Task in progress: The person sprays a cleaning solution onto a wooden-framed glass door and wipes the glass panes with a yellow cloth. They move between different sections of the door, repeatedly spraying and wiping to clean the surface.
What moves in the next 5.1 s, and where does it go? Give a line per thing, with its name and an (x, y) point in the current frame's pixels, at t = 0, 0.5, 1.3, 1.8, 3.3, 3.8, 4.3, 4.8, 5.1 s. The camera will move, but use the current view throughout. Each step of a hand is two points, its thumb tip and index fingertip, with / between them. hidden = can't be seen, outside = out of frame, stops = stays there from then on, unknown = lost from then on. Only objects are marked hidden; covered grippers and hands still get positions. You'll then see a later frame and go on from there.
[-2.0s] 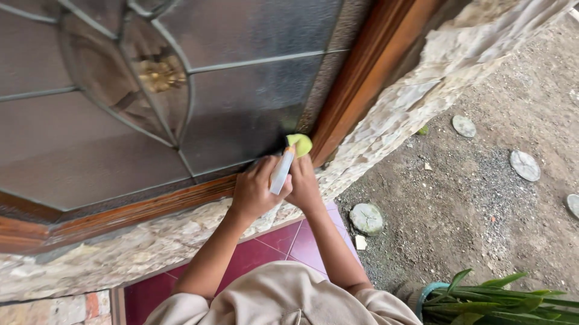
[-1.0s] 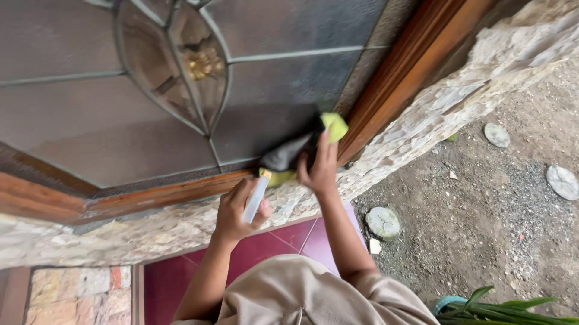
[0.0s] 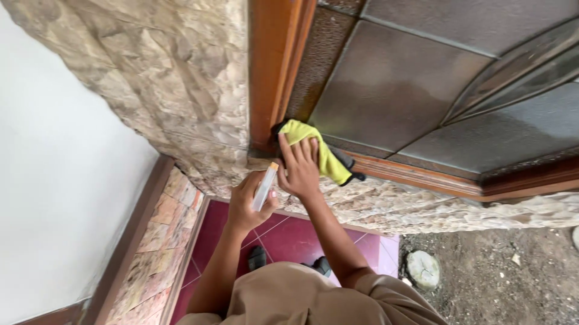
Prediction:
clear spray bottle with orange nozzle: (264, 189) (261, 182) (393, 184) (485, 178) (285, 190) (303, 183) (415, 192) (482, 190) (444, 193)
yellow and gray cloth: (317, 152) (316, 145) (485, 160) (475, 183) (332, 121) (366, 148) (461, 177) (477, 178) (489, 169)
left hand: (273, 189)/(272, 177) (271, 185)/(271, 178) (400, 192)/(400, 180) (492, 188)/(488, 174) (294, 192)/(294, 180) (314, 187)/(314, 178) (420, 200)/(422, 188) (492, 196)/(484, 186) (451, 200)/(451, 189)
right hand: (279, 162)/(279, 135) (283, 156)/(285, 133) (475, 169)/(536, 149) (445, 195)/(476, 176) (305, 124)/(320, 94) (364, 150)/(371, 126) (468, 185)/(508, 167) (440, 205)/(477, 178) (467, 167)/(515, 153)

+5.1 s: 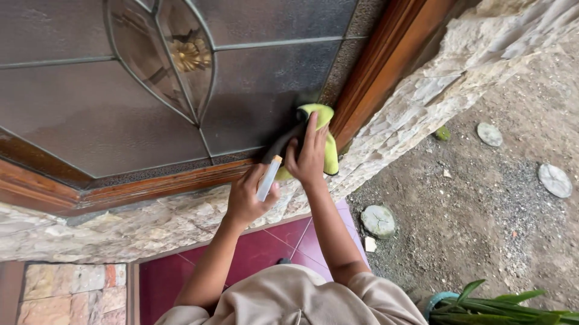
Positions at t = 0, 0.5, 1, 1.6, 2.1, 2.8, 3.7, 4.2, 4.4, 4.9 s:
clear spray bottle with orange nozzle: (268, 180) (235, 193) (245, 192) (162, 213) (84, 266) outside outside outside outside outside
yellow and gray cloth: (306, 137) (300, 121) (299, 124) (232, 133) (138, 171) (69, 263) outside outside outside outside
left hand: (276, 184)/(273, 173) (244, 198)/(241, 188) (254, 198)/(253, 188) (171, 216)/(169, 205) (96, 266)/(90, 257) outside outside outside outside outside
right hand: (292, 142)/(313, 115) (297, 120)/(320, 92) (297, 125)/(316, 97) (203, 146)/(210, 111) (129, 180)/(99, 154) (64, 274)/(35, 274) outside outside outside outside

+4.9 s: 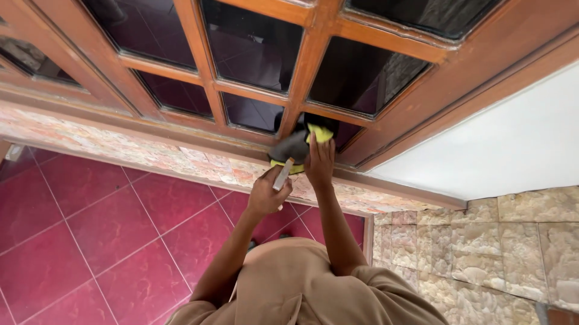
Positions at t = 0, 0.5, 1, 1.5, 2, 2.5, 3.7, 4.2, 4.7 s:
clear spray bottle with orange nozzle: (282, 175) (300, 158) (287, 163) (252, 171) (256, 148) (225, 142) (197, 130) (200, 144) (226, 146)
yellow and gray cloth: (301, 146) (327, 150) (292, 147) (283, 154) (284, 146) (250, 118) (241, 131) (218, 124) (255, 137)
left hand: (289, 183)/(287, 176) (308, 167)/(304, 159) (294, 171)/(290, 163) (262, 178)/(255, 172) (265, 156)/(256, 148) (230, 151)/(226, 138) (206, 137)/(203, 125) (207, 149)/(204, 142) (232, 153)/(233, 143)
right hand: (311, 151)/(312, 133) (319, 166)/(324, 141) (286, 164)/(291, 138) (293, 157)/(302, 133) (288, 149)/(303, 126) (248, 124)/(252, 104) (234, 140)/(225, 116) (229, 141)/(225, 112) (255, 150)/(255, 124)

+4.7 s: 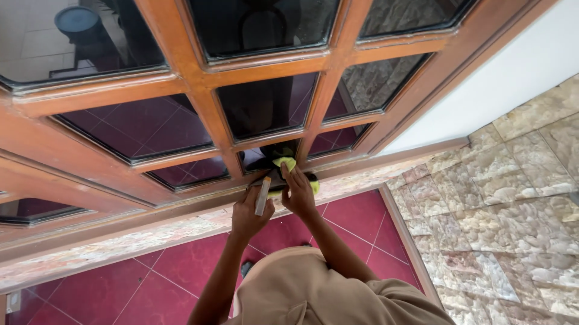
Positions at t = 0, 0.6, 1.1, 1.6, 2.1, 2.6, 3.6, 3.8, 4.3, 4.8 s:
clear spray bottle with orange nozzle: (262, 197) (261, 206) (262, 215) (263, 224) (233, 211) (193, 227) (158, 278) (156, 279) (160, 273) (166, 258)
yellow and gray cloth: (282, 175) (269, 180) (257, 184) (248, 190) (260, 192) (224, 204) (166, 209) (170, 217) (177, 211) (207, 193)
left hand: (271, 200)/(266, 191) (269, 207)/(264, 198) (272, 216)/(264, 211) (270, 224)/(260, 220) (240, 218)/(222, 208) (200, 236)/(184, 221) (165, 284)/(159, 272) (164, 285)/(158, 274) (169, 280)/(162, 267) (174, 264)/(168, 250)
right hand: (287, 186)/(279, 164) (284, 184)/(278, 164) (271, 191)/(253, 173) (270, 188)/(255, 170) (279, 198)/(268, 177) (218, 215)/(213, 187) (166, 217)/(150, 185) (169, 227)/(149, 202) (174, 223)/(157, 202) (213, 202)/(205, 178)

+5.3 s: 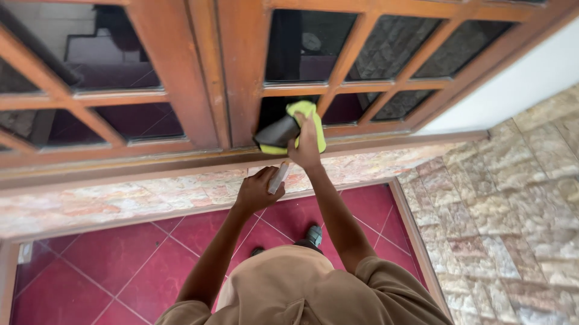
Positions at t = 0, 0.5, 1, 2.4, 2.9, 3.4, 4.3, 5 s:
clear spray bottle with orange nozzle: (278, 178) (236, 180) (203, 192) (92, 197) (117, 188) (104, 171) (66, 153) outside
yellow and gray cloth: (291, 128) (254, 131) (206, 144) (144, 152) (158, 156) (143, 149) (115, 156) (68, 149)
left hand: (284, 184)/(280, 172) (246, 184)/(237, 175) (216, 192)/(202, 189) (104, 202)/(101, 198) (124, 194)/(121, 184) (116, 177)/(110, 169) (84, 162)/(59, 155) outside
right hand: (291, 138)/(295, 112) (259, 140)/(252, 115) (215, 148)/(202, 125) (133, 173)/(111, 140) (161, 168)/(152, 132) (130, 173)/(107, 147) (127, 167)/(99, 135) (46, 161)/(32, 136)

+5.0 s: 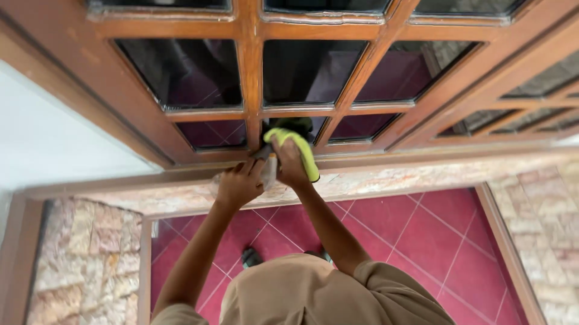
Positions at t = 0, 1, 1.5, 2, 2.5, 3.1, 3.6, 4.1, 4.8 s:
clear spray bottle with orange nozzle: (262, 173) (285, 158) (237, 172) (239, 171) (240, 170) (209, 162) (175, 190) (187, 184) (278, 161)
yellow and gray cloth: (291, 151) (307, 158) (286, 153) (286, 140) (280, 146) (262, 161) (206, 146) (202, 155) (261, 176)
left hand: (255, 179)/(263, 162) (288, 168)/(288, 142) (248, 176)/(248, 171) (249, 170)/(247, 169) (249, 168)/(250, 168) (220, 169)/(211, 147) (189, 198)/(190, 187) (193, 192)/(185, 174) (281, 174)/(275, 152)
right hand: (270, 160)/(270, 139) (286, 168)/(291, 156) (280, 162)/(272, 143) (278, 137)/(259, 133) (275, 148)/(271, 137) (264, 158)/(270, 146) (209, 142)/(205, 133) (213, 152)/(210, 143) (283, 176)/(290, 167)

